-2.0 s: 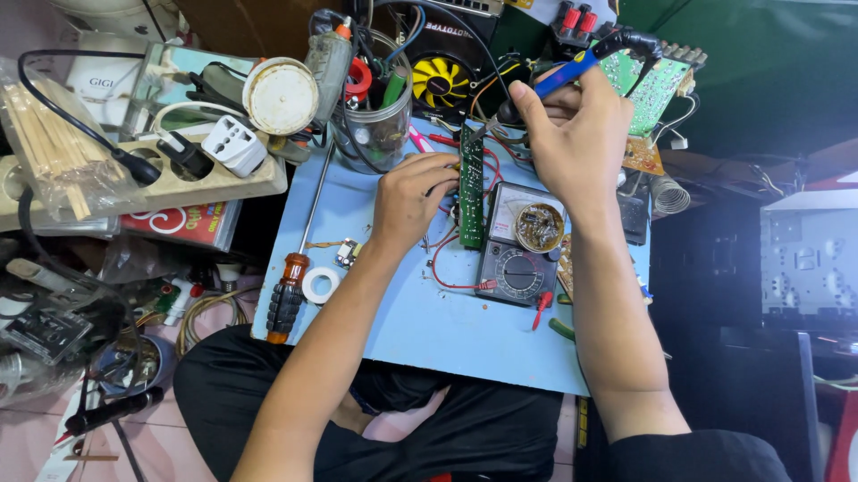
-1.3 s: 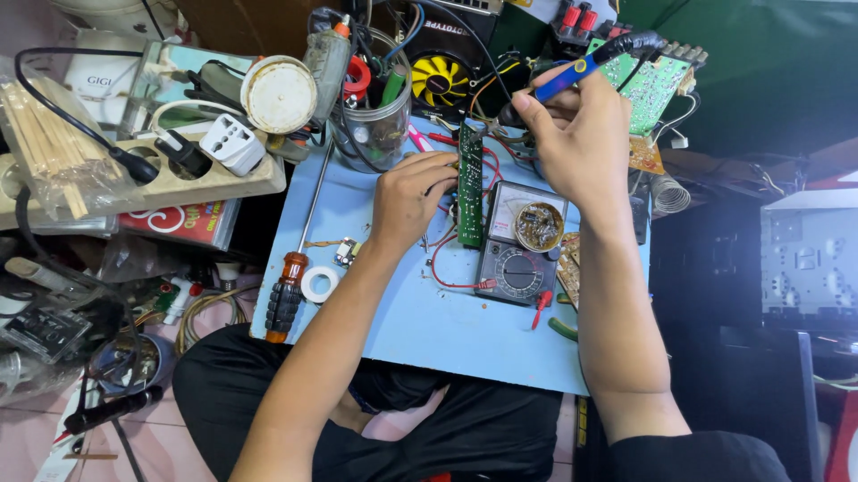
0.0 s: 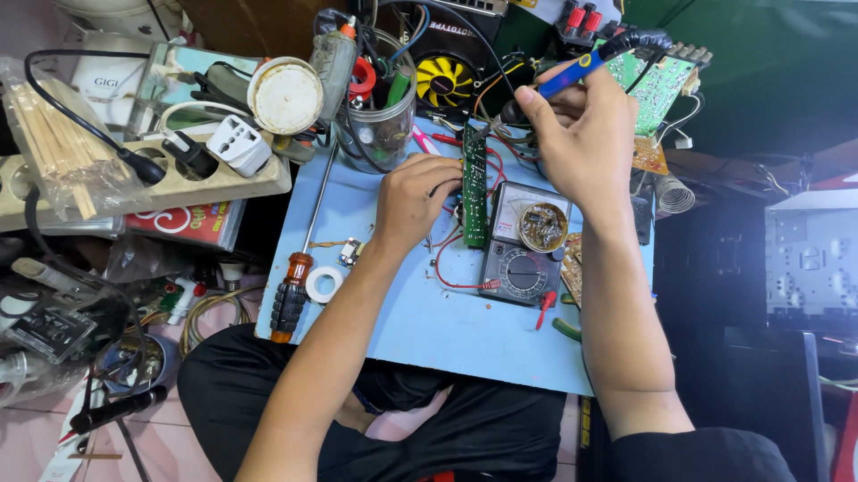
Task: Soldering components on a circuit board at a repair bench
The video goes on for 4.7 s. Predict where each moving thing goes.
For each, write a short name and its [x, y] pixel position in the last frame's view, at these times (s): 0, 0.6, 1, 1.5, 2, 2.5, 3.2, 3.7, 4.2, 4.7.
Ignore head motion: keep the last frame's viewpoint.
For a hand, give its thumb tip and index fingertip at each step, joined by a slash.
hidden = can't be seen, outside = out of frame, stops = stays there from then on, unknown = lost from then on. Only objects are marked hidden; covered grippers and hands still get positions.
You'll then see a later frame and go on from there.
right hand: [521, 89]/[543, 85] [511, 87]/[548, 107] [508, 85]/[551, 110] [512, 88]/[550, 102] [510, 89]/[538, 98] [514, 89]/[542, 94] [520, 89]/[551, 97] [520, 88]/[547, 97] [526, 90]/[547, 101] [531, 95]/[551, 92]

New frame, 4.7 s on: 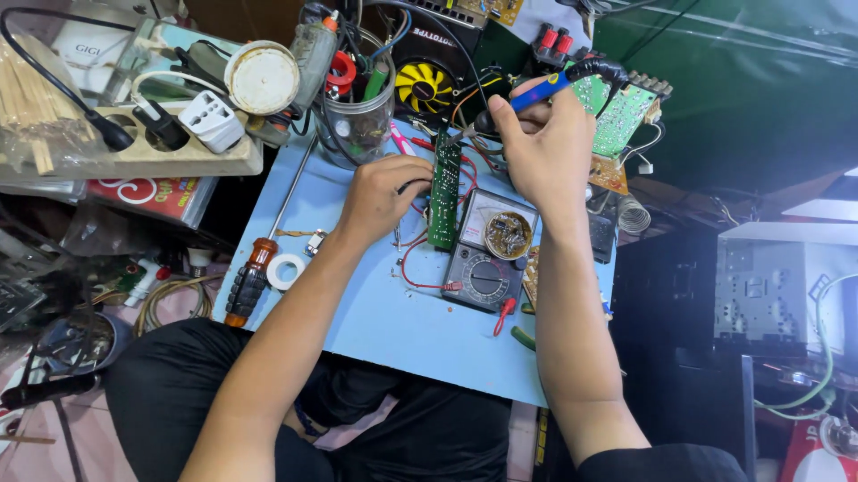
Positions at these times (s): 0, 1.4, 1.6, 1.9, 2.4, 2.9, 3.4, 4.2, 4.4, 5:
blue soldering iron: [538, 92] [532, 86] [534, 89] [539, 89] [529, 93] [524, 94] [521, 92] [512, 91] stops
right hand: [496, 99]/[514, 98] [494, 96]/[508, 94] [497, 98]/[509, 92] [505, 96]/[519, 94] [497, 100]/[510, 96] [490, 101]/[505, 98] [485, 102]/[504, 108] [475, 110]/[493, 98] [475, 112]/[490, 89] [475, 110]/[492, 101]

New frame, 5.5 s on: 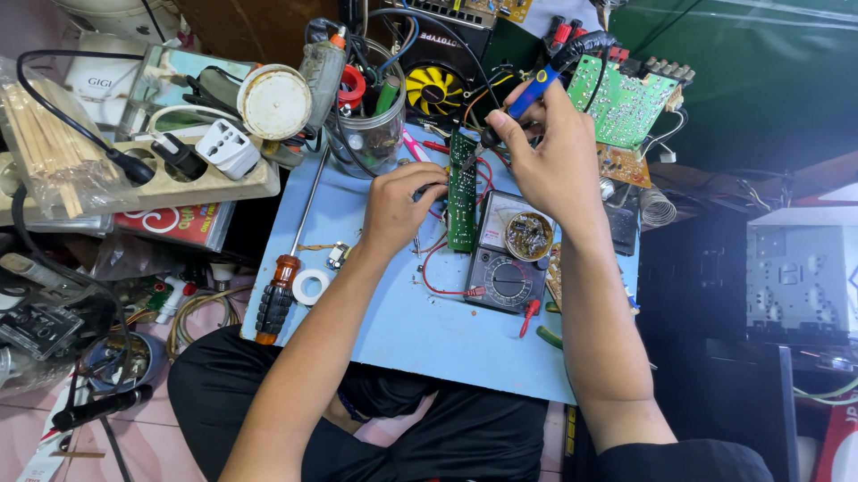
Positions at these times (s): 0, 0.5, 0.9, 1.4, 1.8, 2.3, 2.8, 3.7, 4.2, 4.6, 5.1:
right hand: [494, 116]/[514, 106] [496, 115]/[513, 105] [495, 115]/[512, 104] [485, 124]/[505, 106] [487, 128]/[503, 99] [492, 131]/[507, 106] [490, 124]/[510, 109] [488, 124]/[511, 112] [485, 132]/[518, 119] stops

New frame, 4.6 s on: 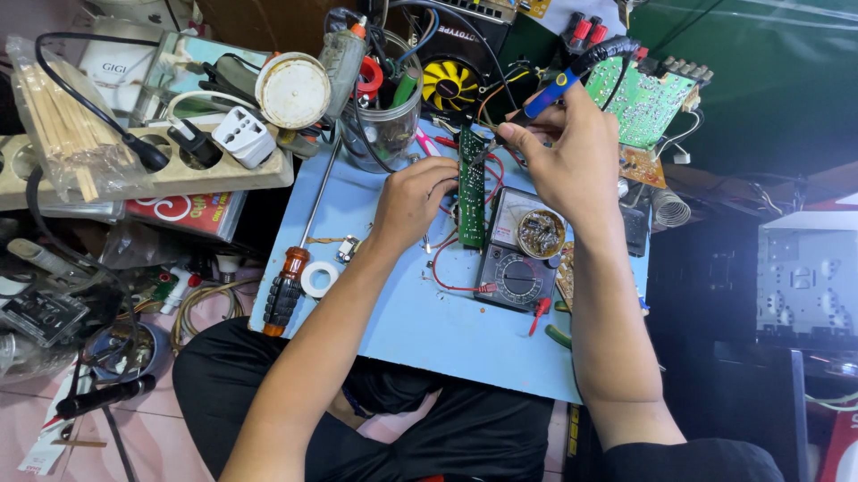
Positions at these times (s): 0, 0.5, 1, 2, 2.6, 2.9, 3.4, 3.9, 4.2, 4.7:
blue soldering iron: [547, 96] [547, 97] [605, 93] [646, 93] [553, 99] [552, 97] [558, 95] [557, 94] [557, 95] [585, 85]
left hand: [455, 181]/[461, 174] [453, 180]/[461, 174] [455, 180]/[460, 174] [456, 183]/[461, 178] [462, 183]/[468, 176] [461, 179]/[465, 162] [461, 168]/[459, 172] [456, 166]/[459, 169] [445, 173]/[447, 174] [439, 178]/[442, 173]
right hand: [503, 129]/[530, 109] [504, 128]/[528, 109] [562, 123]/[579, 106] [589, 113]/[611, 102] [516, 126]/[533, 107] [512, 124]/[530, 110] [518, 119]/[537, 105] [515, 118]/[538, 109] [517, 117]/[540, 110] [542, 105]/[565, 99]

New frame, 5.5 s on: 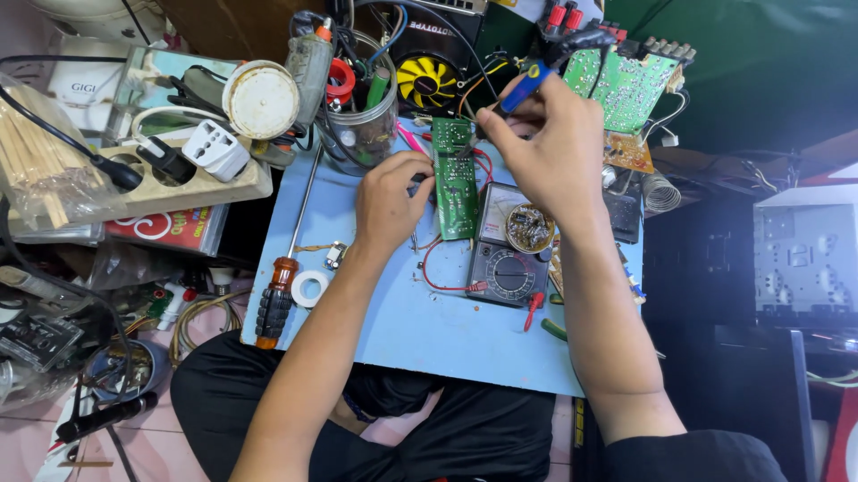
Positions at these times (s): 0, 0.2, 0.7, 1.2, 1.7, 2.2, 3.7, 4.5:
blue soldering iron: [521, 90] [549, 75] [574, 67] [573, 64] [572, 67] [558, 73] [553, 83] [546, 92]
narrow green circuit board: [454, 178] [463, 180] [460, 181] [459, 191] stops
left hand: [431, 178]/[432, 174] [440, 186]/[442, 176] [433, 147]/[440, 119] [433, 141]/[432, 131] [433, 154]/[429, 136] stops
right hand: [483, 114]/[507, 103] [506, 92]/[527, 82] [526, 83]/[550, 75] [519, 86]/[544, 76] [511, 83]/[539, 80] [501, 91]/[524, 82] [500, 105]/[518, 90] [498, 113]/[511, 96]

